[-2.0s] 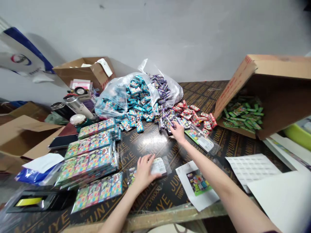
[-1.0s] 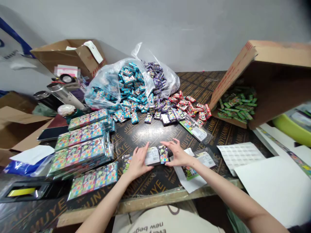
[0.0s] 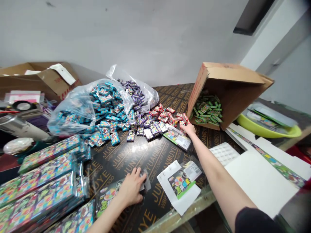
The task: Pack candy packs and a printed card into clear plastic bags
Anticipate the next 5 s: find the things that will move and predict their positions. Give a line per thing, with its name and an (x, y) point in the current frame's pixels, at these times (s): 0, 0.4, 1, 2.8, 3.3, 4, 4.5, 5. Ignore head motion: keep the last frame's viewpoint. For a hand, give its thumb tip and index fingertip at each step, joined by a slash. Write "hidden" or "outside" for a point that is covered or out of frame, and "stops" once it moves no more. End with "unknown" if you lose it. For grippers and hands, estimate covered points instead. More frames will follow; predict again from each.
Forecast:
clear bag with printed card: (121, 191) (115, 195) (119, 196) (128, 188) (116, 201) (113, 213) (126, 196) (134, 199)
red candy pack: (184, 125) (156, 168) (150, 170) hidden hidden hidden hidden hidden
green candy pack: hidden hidden hidden hidden hidden (146, 178) (153, 170) hidden
left hand: (138, 197)/(146, 179) (148, 169)/(152, 169) (135, 183)/(133, 170) (138, 197)/(148, 174) (142, 186)/(143, 176) (147, 181)/(149, 183) (142, 196)/(135, 168) (139, 187)/(123, 171)
right hand: (181, 126)/(186, 125) (165, 160)/(155, 152) (152, 181)/(148, 160) (187, 126)/(188, 122) unknown

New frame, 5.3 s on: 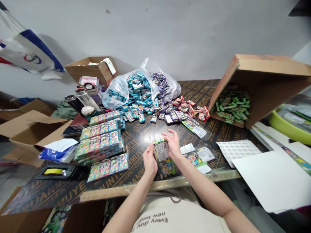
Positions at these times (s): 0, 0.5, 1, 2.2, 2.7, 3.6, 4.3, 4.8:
left hand: (153, 145)/(157, 144) (159, 144)/(159, 140) (164, 146)/(162, 144) (164, 147)/(169, 145) (164, 147)/(168, 145) (164, 147)/(168, 146) (164, 147)/(168, 146) (162, 148)/(163, 150)
right hand: (164, 137)/(169, 131) (172, 139)/(175, 133) (172, 143)/(169, 142) (179, 150)/(179, 150) (178, 150)/(180, 150) (177, 151)/(177, 150) (179, 151)/(178, 153) (183, 153)/(182, 155)

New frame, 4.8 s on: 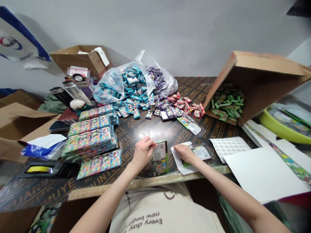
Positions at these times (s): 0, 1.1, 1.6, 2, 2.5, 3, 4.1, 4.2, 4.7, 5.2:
clear bag with printed card: (160, 157) (156, 155) (141, 154) (149, 150) (151, 157) (153, 158) (153, 159) (153, 158) (153, 158) (151, 160)
left hand: (156, 145)/(157, 147) (151, 142)/(152, 139) (150, 169)/(156, 156) (153, 142)/(153, 129) (150, 139)/(150, 140) (152, 141)/(150, 143) (152, 141)/(149, 144) (152, 141)/(148, 144) (152, 141)/(149, 144) (151, 143)/(147, 145)
right hand: (177, 149)/(176, 151) (168, 138)/(167, 134) (177, 147)/(176, 147) (178, 148)/(178, 146) (179, 148)/(177, 147) (179, 148)/(176, 148) (181, 146)/(178, 143) (185, 141)/(183, 137) (191, 143)/(190, 145) (165, 137)/(167, 125)

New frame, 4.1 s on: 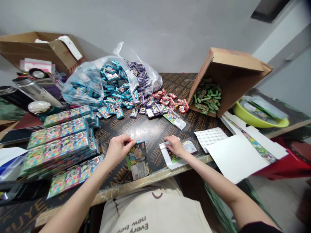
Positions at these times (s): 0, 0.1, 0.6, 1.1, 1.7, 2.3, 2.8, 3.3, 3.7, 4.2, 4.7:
clear bag with printed card: (138, 161) (138, 160) (139, 160) (134, 163) (130, 165) (129, 166) (130, 165) (130, 164) (127, 165) (130, 163) (79, 175)
left hand: (135, 142)/(133, 145) (136, 142)/(132, 146) (136, 142)/(133, 145) (135, 144)/(131, 147) (131, 152)/(133, 151) (131, 150)/(132, 152) (131, 152)/(132, 153) (130, 151)/(137, 148) (129, 152)/(130, 152) (131, 153)/(130, 147) (97, 179)/(103, 172)
right hand: (168, 143)/(165, 140) (172, 137)/(169, 134) (178, 138)/(177, 140) (149, 136)/(151, 124) (142, 146)/(141, 135) (141, 146)/(141, 135) (143, 148)/(144, 136) (140, 135)/(142, 134) (128, 148)/(133, 146) (133, 139)/(134, 133) (176, 129)/(175, 122)

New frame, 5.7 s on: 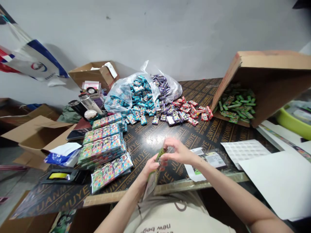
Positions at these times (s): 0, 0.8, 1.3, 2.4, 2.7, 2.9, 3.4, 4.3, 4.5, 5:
clear bag with printed card: (154, 173) (151, 180) (154, 167) (161, 165) (165, 165) (166, 166) (166, 165) (151, 152) stops
teal candy pack: hidden hidden hidden hidden hidden hidden hidden (146, 127) (149, 134) (170, 138)
left hand: (159, 162)/(165, 156) (158, 171)/(161, 163) (152, 156)/(151, 165) (157, 150)/(159, 150) (162, 157)/(163, 153) (163, 153)/(162, 152) (160, 156)/(160, 157) (161, 153)/(156, 143) (147, 134)/(154, 137) (160, 161)/(158, 141)
right hand: (161, 158)/(165, 154) (162, 165)/(154, 151) (157, 149)/(155, 145) (168, 147)/(167, 145) (171, 151)/(169, 149) (171, 150)/(169, 150) (173, 166)/(172, 147) (147, 133)/(141, 121) (151, 140)/(149, 121) (172, 146)/(169, 127)

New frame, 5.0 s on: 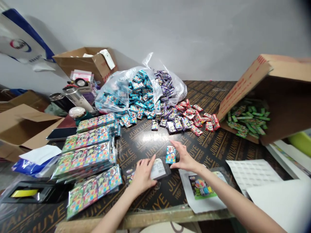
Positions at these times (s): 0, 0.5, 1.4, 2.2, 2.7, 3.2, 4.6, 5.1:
clear bag with printed card: (147, 172) (150, 164) (146, 173) (155, 167) (151, 171) (145, 175) hidden (158, 174)
purple candy pack: hidden hidden (164, 157) (171, 162) hidden hidden hidden hidden
red candy pack: hidden hidden hidden (200, 131) (200, 130) (178, 164) hidden hidden
left hand: (156, 181)/(155, 155) (154, 174)/(151, 148) (164, 156)/(164, 162) (160, 175)/(157, 151) (158, 176)/(159, 155) (176, 167)/(176, 171) unknown
right hand: (172, 165)/(171, 141) (170, 174)/(171, 145) (167, 162)/(163, 139) (173, 179)/(173, 150) (199, 132)/(201, 123) (179, 176)/(178, 147) (229, 123)/(238, 121) (210, 151)/(210, 140)

